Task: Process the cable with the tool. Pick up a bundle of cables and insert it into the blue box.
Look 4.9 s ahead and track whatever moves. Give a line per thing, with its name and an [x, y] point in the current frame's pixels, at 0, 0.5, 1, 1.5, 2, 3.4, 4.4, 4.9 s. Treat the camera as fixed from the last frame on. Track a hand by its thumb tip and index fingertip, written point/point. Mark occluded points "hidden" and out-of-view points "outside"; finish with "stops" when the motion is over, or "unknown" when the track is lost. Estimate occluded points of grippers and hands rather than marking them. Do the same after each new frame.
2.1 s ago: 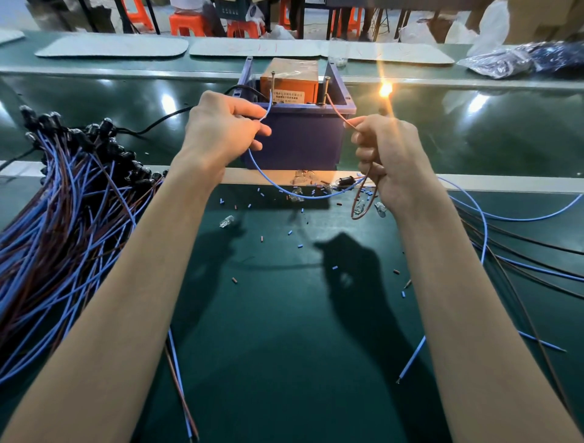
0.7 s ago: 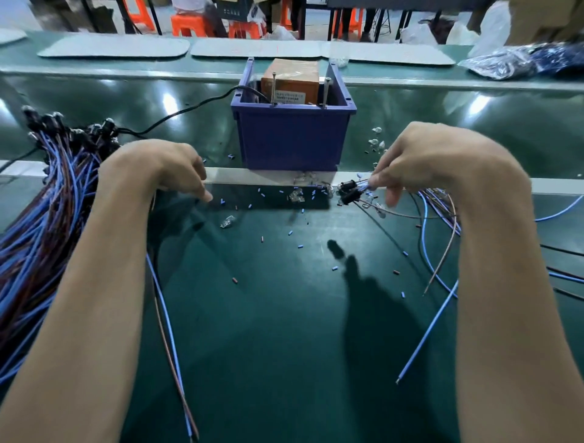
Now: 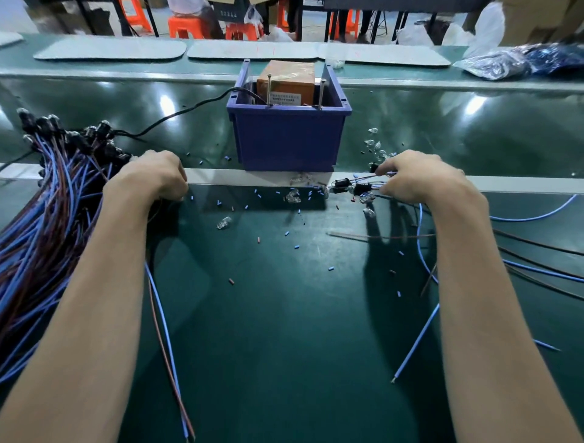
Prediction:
blue and brown cable with bulb socket: hidden [160, 200] [178, 192] [199, 187] [283, 176] [338, 187] [331, 223] [327, 225]
blue and brown cable with bulb socket: hidden hidden hidden [187, 219] [220, 210] stops
left hand: [177, 196]/[185, 181] [174, 186]/[187, 175] [201, 178]/[214, 169] [263, 166]/[266, 156] [324, 115]/[309, 92] [249, 98]/[276, 105] [316, 146]/[318, 167] [316, 152]/[315, 173]
right hand: [387, 186]/[373, 172] [359, 198]/[380, 200] [366, 200]/[383, 217] [288, 181]/[294, 189] [340, 107]/[333, 125] [357, 107]/[346, 117] [333, 131]/[339, 140] [332, 141]/[336, 148]

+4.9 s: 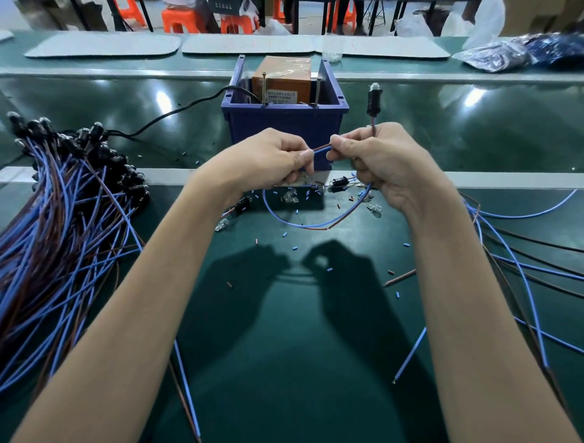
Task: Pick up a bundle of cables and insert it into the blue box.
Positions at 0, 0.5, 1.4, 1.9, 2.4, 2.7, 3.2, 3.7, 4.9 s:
blue and brown cable with bulb socket: [324, 226] [317, 231] [307, 229] [312, 221] [309, 233] [312, 230] [339, 194] [345, 193] [339, 189]
left hand: [313, 152]/[312, 174] [304, 163]/[306, 186] [300, 165]/[299, 185] [293, 134]/[296, 158] [311, 114]/[329, 114] [299, 103]/[317, 113] [244, 103]/[264, 83] [236, 120]/[245, 105] [234, 117]/[252, 115]
right hand: [329, 140]/[332, 148] [325, 154]/[327, 165] [331, 155]/[329, 158] [355, 116]/[325, 142] [297, 136]/[290, 144] [306, 141]/[303, 146] [355, 126]/[345, 116] [358, 137]/[339, 118] [348, 130]/[329, 118]

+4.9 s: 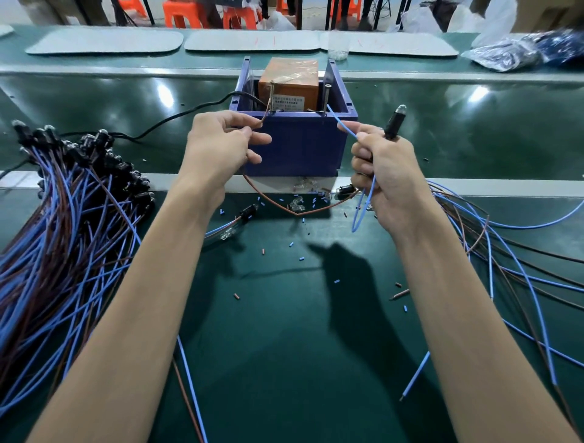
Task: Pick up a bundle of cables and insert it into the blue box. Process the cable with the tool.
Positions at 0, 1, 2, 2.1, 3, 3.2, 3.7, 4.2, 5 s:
blue and brown cable with bulb socket: [347, 199] [349, 201] [458, 246] [457, 235] hidden hidden hidden hidden hidden
blue and brown cable with bulb socket: [212, 233] [212, 233] [212, 233] [212, 233] [172, 237] [207, 227] [298, 286] [313, 300] [324, 285]
left hand: [242, 126]/[260, 124] [248, 134]/[267, 130] outside/[490, 438] outside/[472, 433] [268, 219]/[257, 173] [250, 223]/[242, 211] [252, 223]/[222, 205] [271, 213]/[290, 229] [297, 234]/[313, 231]
right hand: [357, 140]/[338, 128] [354, 143]/[350, 132] [379, 178]/[364, 173] [375, 187]/[370, 174] [267, 186]/[251, 192] [296, 172]/[281, 180] [347, 197]/[344, 206] [327, 191]/[317, 208] [323, 185]/[329, 190]

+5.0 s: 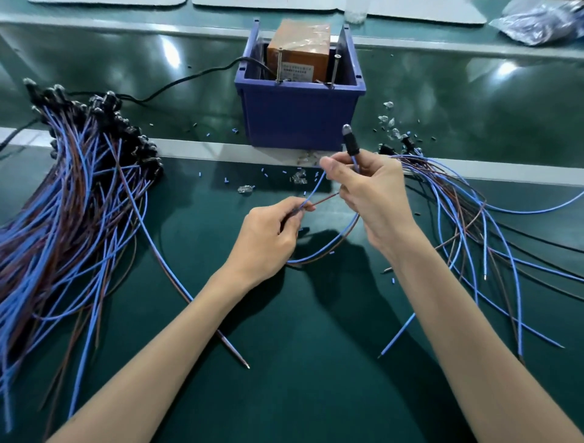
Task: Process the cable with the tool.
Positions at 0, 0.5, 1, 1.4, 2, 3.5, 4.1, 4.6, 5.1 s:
blue and brown cable with bulb socket: [315, 256] [321, 255] [312, 266] [310, 254] [294, 281] [309, 263] [309, 274] [300, 272] [293, 276]
left hand: [297, 208]/[312, 206] [300, 202]/[309, 217] [301, 201]/[307, 218] [288, 194]/[303, 202] [282, 191]/[280, 201] [302, 205]/[305, 230] [287, 193]/[289, 221] [286, 193]/[279, 220] [279, 189]/[281, 208]
right hand: [325, 161]/[329, 167] [339, 165]/[341, 174] [345, 161]/[341, 176] [374, 155]/[365, 152] [288, 188]/[281, 190] [345, 145]/[344, 152] [347, 167]/[336, 170] [324, 166]/[304, 182] [306, 171]/[299, 178]

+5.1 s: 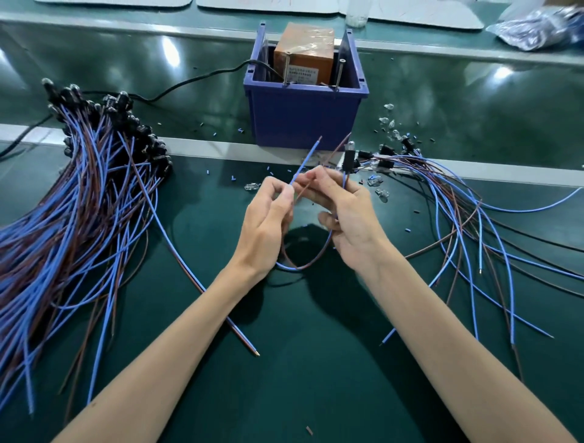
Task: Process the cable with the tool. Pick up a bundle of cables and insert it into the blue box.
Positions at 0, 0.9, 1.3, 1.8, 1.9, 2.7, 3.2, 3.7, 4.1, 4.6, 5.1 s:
blue and brown cable with bulb socket: [301, 268] [335, 141] [335, 139] [336, 132] [335, 132] [342, 132] [341, 132] [399, 207] [455, 256] [459, 273] [459, 273]
left hand: [287, 186]/[289, 204] [259, 101]/[271, 94] [260, 108]/[276, 104] [259, 106]/[276, 102] [260, 106]/[276, 102] [262, 107]/[278, 104] [262, 106]/[279, 104] [332, 204]/[328, 206] [325, 311]/[337, 299] [167, 190]/[160, 169] [208, 192]/[191, 187]
right hand: [312, 169]/[306, 175] [360, 107]/[353, 97] [354, 109]/[345, 97] [357, 107]/[347, 97] [357, 107]/[346, 98] [363, 106]/[354, 96] [362, 107]/[351, 97] [409, 101]/[412, 102] [372, 186]/[373, 175] [267, 219]/[265, 207] [260, 200]/[250, 200]

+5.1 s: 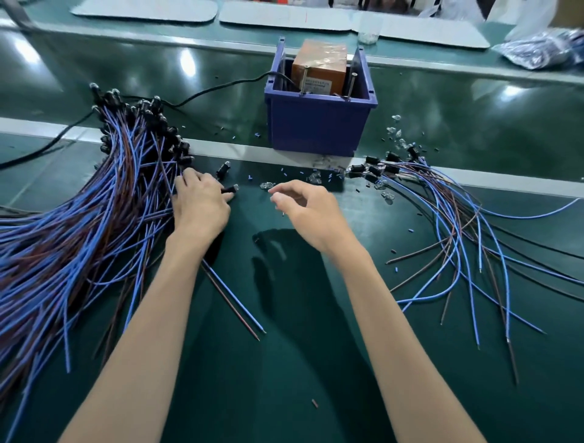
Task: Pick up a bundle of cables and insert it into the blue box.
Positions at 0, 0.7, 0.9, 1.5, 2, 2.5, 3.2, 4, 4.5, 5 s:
blue and brown cable with bulb socket: [169, 228] [195, 223] [208, 223] [290, 247] [306, 321] [298, 336] [303, 319] [304, 327] [306, 357] [315, 278]
blue and brown cable with bulb socket: [171, 206] [160, 214] stops
left hand: [226, 189]/[210, 184] [268, 224]/[259, 184] [241, 234]/[224, 204] [222, 220]/[200, 188] [269, 239]/[289, 227] [292, 238]/[312, 252] [299, 222]/[314, 238] [301, 225]/[319, 255] [275, 255]/[281, 285] [254, 165]/[256, 166]
right hand: [275, 196]/[266, 195] [262, 185]/[251, 202] [268, 181]/[253, 202] [350, 166]/[340, 160] [332, 204]/[314, 221] [310, 219]/[316, 226] [320, 208]/[321, 216] [324, 198]/[317, 210] [310, 215]/[310, 224] [377, 179]/[352, 183]

